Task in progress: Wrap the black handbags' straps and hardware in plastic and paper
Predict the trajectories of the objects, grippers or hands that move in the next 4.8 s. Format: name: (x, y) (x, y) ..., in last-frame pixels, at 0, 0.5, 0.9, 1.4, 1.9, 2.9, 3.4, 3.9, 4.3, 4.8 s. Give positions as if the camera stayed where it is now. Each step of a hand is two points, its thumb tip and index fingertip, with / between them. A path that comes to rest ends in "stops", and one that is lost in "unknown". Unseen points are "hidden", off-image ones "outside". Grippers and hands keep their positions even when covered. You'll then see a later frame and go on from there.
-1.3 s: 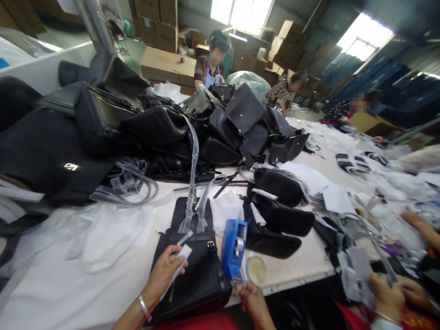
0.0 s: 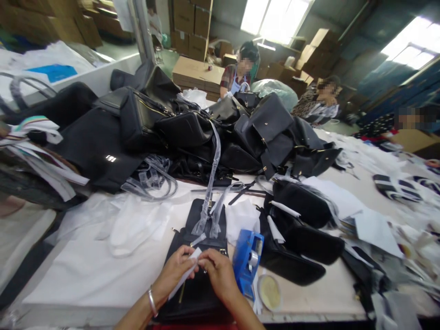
white wrapping paper: (188, 268) (191, 258) (192, 260) (175, 274) (178, 270) (171, 276) (177, 271) (178, 269) stops
left hand: (196, 257)/(196, 255) (196, 258)/(195, 256) (197, 260)/(196, 258) (188, 253)/(190, 252) (188, 251)/(190, 251) (182, 255)/(188, 254) (179, 255)/(187, 251) (174, 263)/(185, 254) (178, 264)/(186, 256) (180, 266)/(185, 255)
right hand: (203, 260)/(198, 265) (202, 256)/(197, 257) (205, 258)/(206, 242) (196, 251)/(193, 248) (206, 242)/(201, 237) (188, 253)/(186, 246) (186, 261)/(188, 246) (179, 267)/(180, 268) (182, 271)/(181, 269) (181, 273)/(182, 266)

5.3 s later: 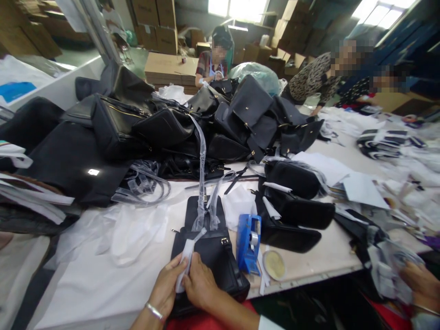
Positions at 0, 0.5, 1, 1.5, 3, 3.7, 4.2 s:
piece of clear tape: hidden hidden hidden hidden hidden (213, 261) (189, 259)
left hand: (191, 259)/(190, 251) (196, 261)/(191, 251) (198, 263)/(199, 260) (199, 264)/(197, 262) (197, 262)/(197, 265) (194, 260)/(195, 266) (191, 261)/(195, 258)
right hand: (188, 279)/(187, 262) (192, 259)/(194, 256) (196, 261)/(198, 258) (270, 260)/(270, 269) unknown

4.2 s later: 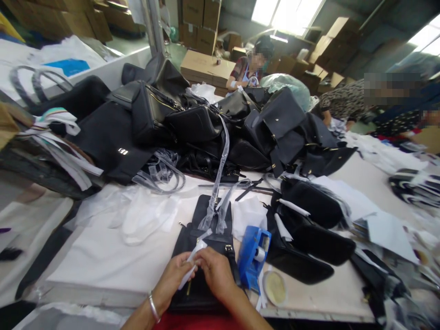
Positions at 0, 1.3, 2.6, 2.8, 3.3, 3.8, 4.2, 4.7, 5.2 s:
white wrapping paper: (192, 262) (185, 268) (185, 259) stops
white wrapping paper: hidden hidden (240, 238) (246, 245) (262, 247) (253, 268) (254, 266) (256, 265) (259, 266)
black handbag with buckled straps: (206, 265) (206, 265) (206, 265) (204, 265) (209, 266) (214, 267) (218, 266) stops
left hand: (199, 260)/(201, 258) (196, 256)/(199, 263) (222, 254)/(219, 261) (238, 263)/(238, 260) (248, 263)/(246, 257) (252, 265)/(234, 233) (256, 262)/(254, 251) (260, 257)/(257, 247) (267, 260)/(263, 248)
right hand: (203, 262)/(195, 258) (209, 250)/(203, 239) (250, 223)/(252, 229) (257, 234)/(259, 240) (276, 248)/(270, 239) (264, 256)/(256, 254) (261, 250)/(255, 252) (263, 250)/(259, 253) (269, 255)/(261, 253)

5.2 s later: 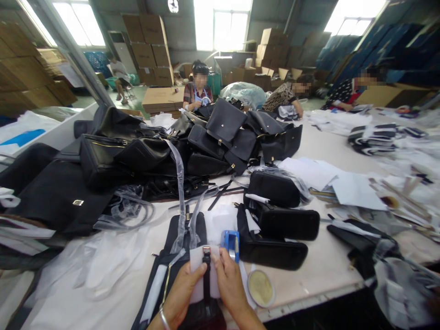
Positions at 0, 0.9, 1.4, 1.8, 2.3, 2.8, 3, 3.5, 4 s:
black handbag with buckled straps: (181, 284) (178, 287) (174, 285) (172, 286) (169, 285) stops
left hand: (208, 264)/(211, 252) (206, 260)/(211, 252) (203, 260)/(211, 257) (205, 260)/(218, 257) (212, 286)/(219, 258) (213, 277)/(217, 250) (212, 281)/(214, 251) (211, 281)/(220, 285) (215, 291)/(222, 280)
right hand: (217, 257)/(212, 257) (214, 267)/(210, 253) (213, 266)/(209, 255) (206, 268)/(207, 260) (208, 268)/(211, 260) (212, 270)/(211, 264) (211, 268)/(211, 266) (214, 265)/(220, 266) (208, 272)/(216, 271)

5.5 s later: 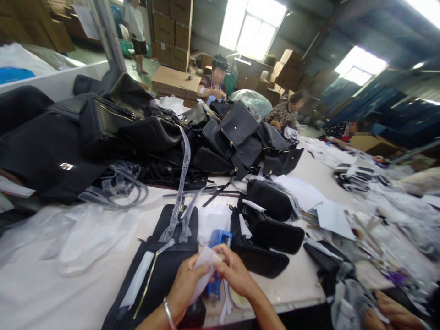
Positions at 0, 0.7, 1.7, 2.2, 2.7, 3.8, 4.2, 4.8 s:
white wrapping paper: (203, 272) (214, 265) (221, 269) (205, 277) (201, 276) stops
left hand: (214, 263)/(216, 258) (214, 267)/(220, 262) (218, 279)/(223, 260) (216, 264)/(215, 270) (209, 263)/(211, 271) stops
right hand: (214, 262)/(212, 258) (220, 255)/(218, 262) (226, 259)/(223, 267) (236, 267)/(230, 265) (221, 285)/(219, 294) (218, 301)/(217, 314) (217, 306)/(215, 313) (214, 307)/(212, 316)

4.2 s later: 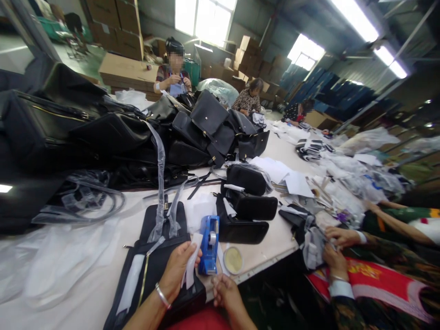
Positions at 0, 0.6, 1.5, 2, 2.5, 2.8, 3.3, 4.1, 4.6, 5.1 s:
white wrapping paper: (192, 258) (194, 256) (197, 258) (190, 263) (203, 252) (194, 269) (191, 266) (197, 254) stops
piece of clear tape: (218, 272) (217, 272) (206, 244) (202, 242) hidden hidden hidden hidden hidden hidden
left hand: (198, 244)/(201, 251) (200, 242)/(202, 251) (204, 247)/(208, 253) (199, 246)/(203, 251) (211, 247)/(212, 251) (203, 248)/(204, 255) (199, 246)/(201, 249) (196, 250)/(203, 247) (203, 251)/(206, 250) (201, 249)/(201, 259)
right hand: (214, 278)/(215, 285) (211, 279)/(211, 287) (211, 245)/(209, 227) (208, 241)/(201, 237) (204, 237)/(206, 244) (203, 233)/(204, 244) (213, 235)/(208, 233) (202, 258)/(199, 248) (199, 265)/(200, 248) (224, 265)/(222, 263)

